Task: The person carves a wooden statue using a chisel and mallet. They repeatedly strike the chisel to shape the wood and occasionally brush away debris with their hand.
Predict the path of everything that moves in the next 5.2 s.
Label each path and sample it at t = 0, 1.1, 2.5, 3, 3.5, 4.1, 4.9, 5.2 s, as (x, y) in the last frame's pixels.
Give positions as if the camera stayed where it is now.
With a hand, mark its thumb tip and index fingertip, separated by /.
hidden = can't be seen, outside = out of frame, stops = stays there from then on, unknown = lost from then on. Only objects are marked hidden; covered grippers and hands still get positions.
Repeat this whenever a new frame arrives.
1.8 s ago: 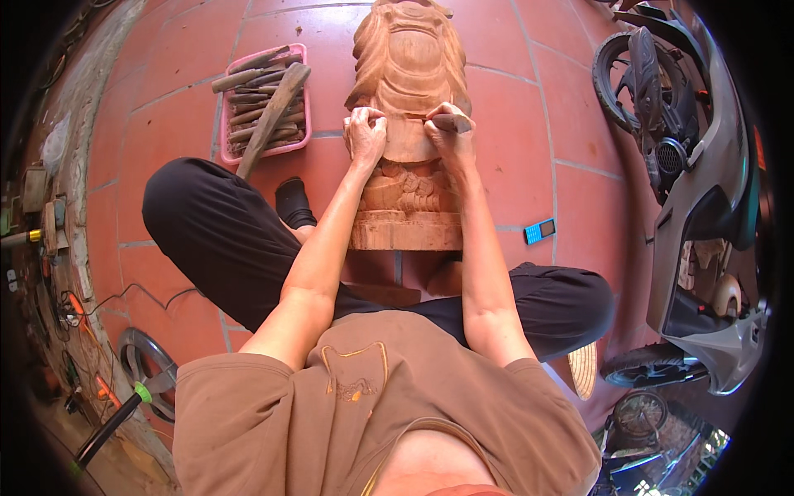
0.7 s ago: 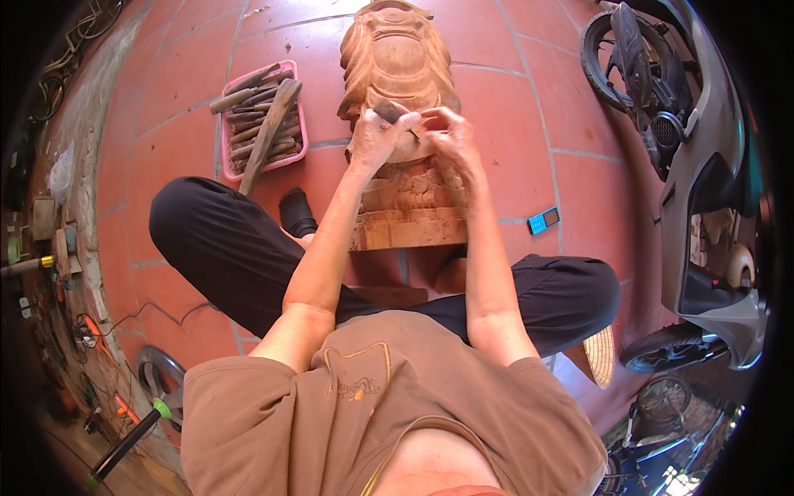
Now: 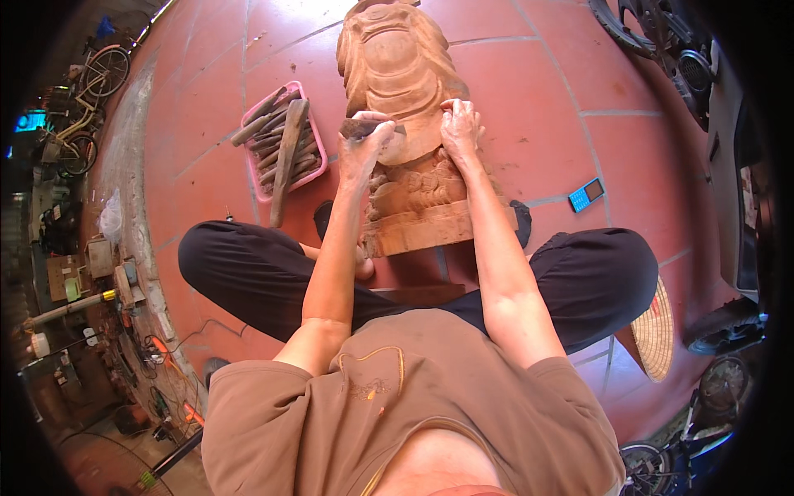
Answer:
flat chisel with dark wooden handle: (368, 128) (377, 126) (378, 129) (289, 122) (289, 122) (288, 120) (280, 124) (289, 121)
left hand: (393, 126)/(387, 120) (397, 122)/(393, 117) (399, 125)/(396, 126) (311, 100)/(305, 100) (311, 99)/(303, 98) (313, 98)/(305, 96) (300, 103)/(293, 102) (315, 97)/(309, 97)
right hand: (446, 114)/(444, 107) (446, 113)/(443, 105) (442, 110)/(449, 97) (334, 169)/(340, 142) (332, 175)/(333, 160) (338, 190)/(332, 175) (386, 177)/(398, 143) (396, 189)/(413, 162)

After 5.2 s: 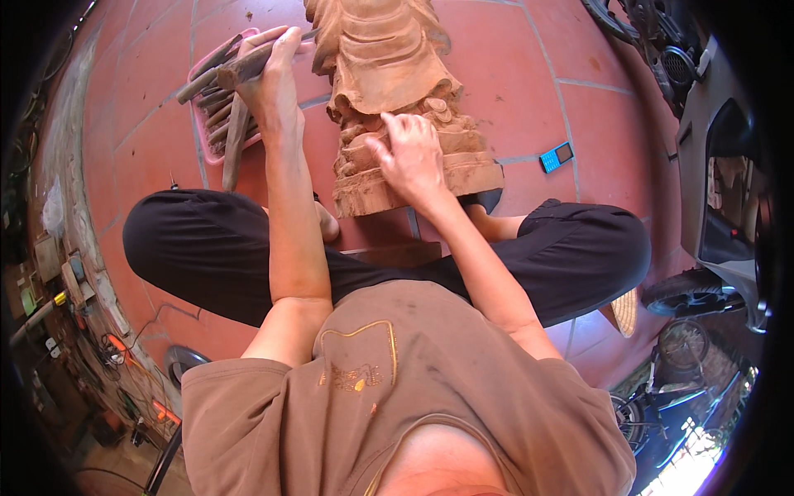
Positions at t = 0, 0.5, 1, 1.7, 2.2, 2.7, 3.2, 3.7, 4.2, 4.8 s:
flat chisel with dark wooden handle: (259, 58) (273, 55) (255, 65) (252, 65) (238, 75) (297, 71) (321, 65) (310, 51) (304, 43) (317, 49)
left hand: (295, 31)/(287, 31) (309, 33)/(300, 30) (290, 37)/(280, 35) (284, 40)/(275, 37) (266, 46)/(257, 46) (320, 60)/(314, 62) (339, 61)/(335, 64) (328, 49)/(326, 51) (327, 42)/(326, 44) (334, 50)/(333, 53)
right hand: (372, 141)/(391, 112) (355, 146)/(358, 128) (373, 146)/(392, 115) (359, 114)/(362, 84) (310, 157)/(307, 139) (406, 66)/(404, 69) (416, 58)/(412, 58) stops

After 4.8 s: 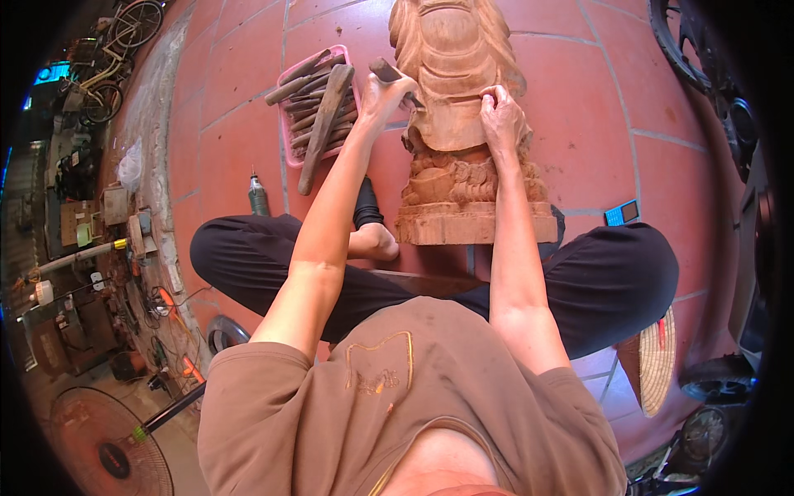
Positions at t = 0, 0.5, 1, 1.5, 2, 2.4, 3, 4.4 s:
flat chisel with dark wooden handle: (393, 79) (389, 92) (389, 85) (375, 85) (404, 90) (397, 91) (388, 87) (390, 101)
left hand: (409, 82)/(408, 84) (407, 90)/(405, 93) (409, 85)/(407, 86) (392, 77)/(392, 78) (423, 84)/(421, 83) (421, 83)/(419, 85) (412, 85)/(410, 85) (385, 117)/(402, 96)

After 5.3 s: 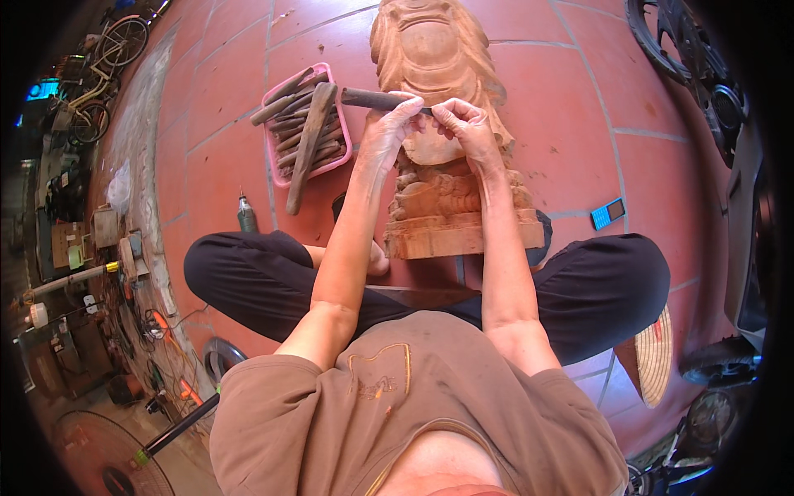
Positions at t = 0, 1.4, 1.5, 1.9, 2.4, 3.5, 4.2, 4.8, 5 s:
right hand: (435, 107)/(433, 116) (455, 108)/(452, 104) stops

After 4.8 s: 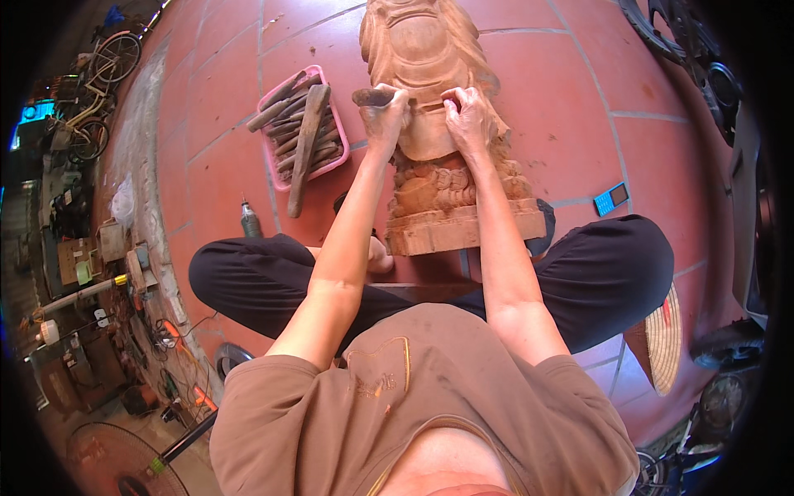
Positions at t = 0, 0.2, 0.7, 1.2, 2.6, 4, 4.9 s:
flat chisel with dark wooden handle: (380, 97) (374, 94) (376, 90) (382, 94) (391, 89) (386, 93) (362, 94)

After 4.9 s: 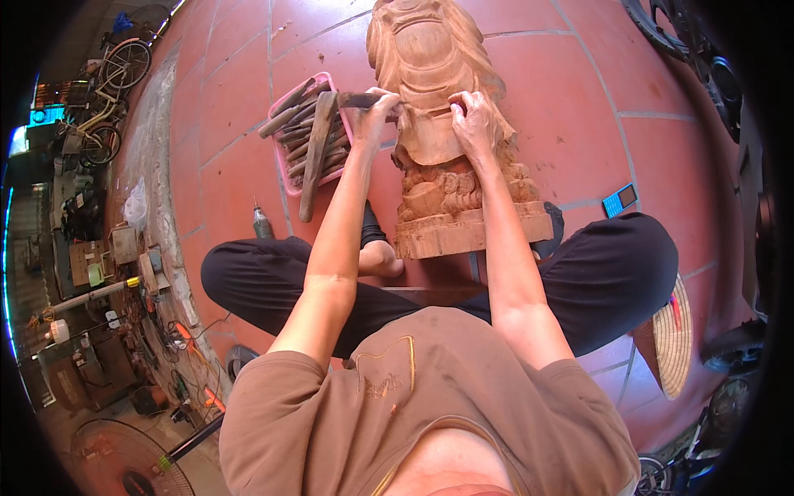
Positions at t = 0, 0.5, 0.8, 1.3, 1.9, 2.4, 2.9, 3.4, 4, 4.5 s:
left hand: (396, 97)/(396, 99) (379, 90)/(380, 90) (395, 97)/(395, 100) (397, 98)/(396, 100) (384, 95)/(385, 98) (381, 93)/(381, 95) (382, 94)/(383, 96) (395, 97)/(395, 103) (399, 97)/(397, 102) (391, 96)/(392, 100)

